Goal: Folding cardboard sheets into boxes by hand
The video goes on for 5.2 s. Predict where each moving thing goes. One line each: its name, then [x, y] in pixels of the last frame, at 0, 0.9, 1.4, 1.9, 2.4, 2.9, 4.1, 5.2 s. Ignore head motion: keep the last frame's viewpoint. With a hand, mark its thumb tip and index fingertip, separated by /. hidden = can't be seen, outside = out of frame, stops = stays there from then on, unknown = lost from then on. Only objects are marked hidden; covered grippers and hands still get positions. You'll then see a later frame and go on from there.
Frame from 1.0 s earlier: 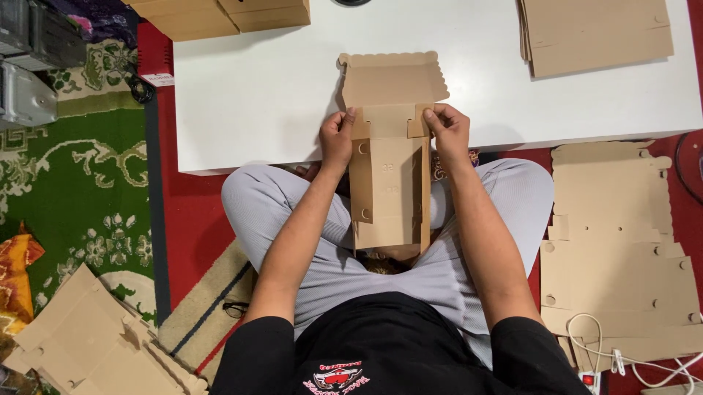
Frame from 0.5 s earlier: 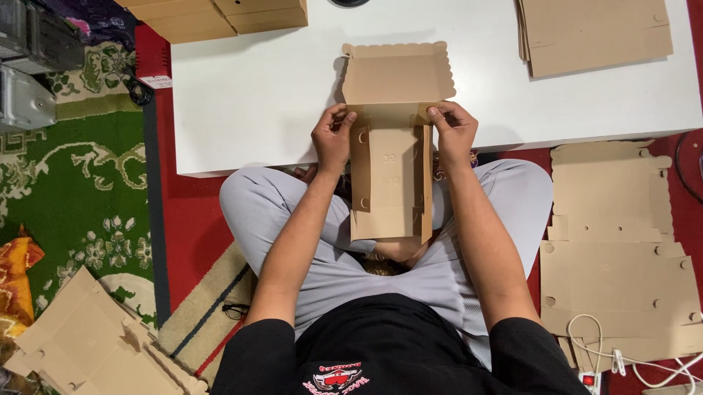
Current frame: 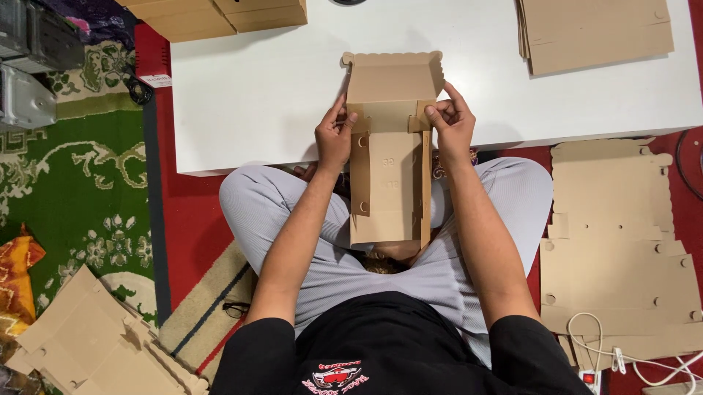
brown cardboard box blank with scalloped lid: [391, 151] [390, 150] [390, 155] [392, 163] [388, 163] [386, 161] [382, 128] [380, 152]
left hand: [354, 114]/[341, 94] [355, 118]/[354, 101] [344, 120]/[354, 118] [346, 136]/[357, 124] [348, 134]/[353, 129] [340, 138]/[351, 127] [360, 136]/[347, 121] [340, 122]/[332, 123]
right hand: [427, 104]/[445, 82] [424, 114]/[428, 95] [429, 115]/[430, 112] [428, 122]/[430, 123] [423, 123]/[422, 125] [419, 122]/[420, 117] [406, 126]/[424, 107] [428, 125]/[450, 79]

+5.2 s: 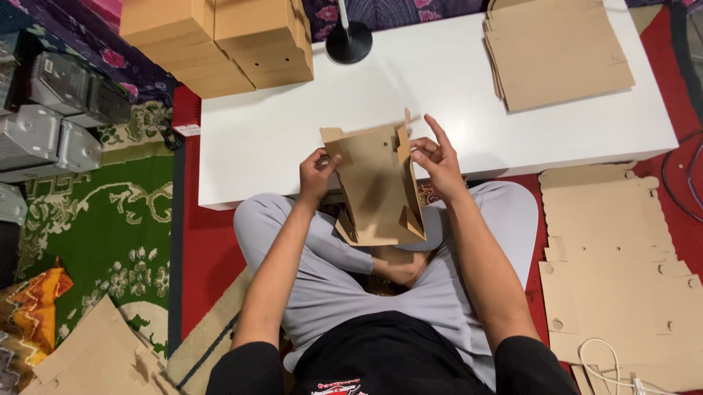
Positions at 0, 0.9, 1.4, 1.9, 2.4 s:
brown cardboard box blank with scalloped lid: [375, 179] [374, 187] [378, 188] [383, 126] [385, 131]
left hand: [340, 155]/[334, 157] [338, 163]/[334, 155] [339, 164]/[339, 159] [346, 138]/[348, 142] [336, 149]/[342, 144]
right hand: [414, 153]/[430, 115] [407, 152]/[406, 142] [407, 151]/[406, 146] [421, 134]/[418, 140] [430, 138]/[429, 145]

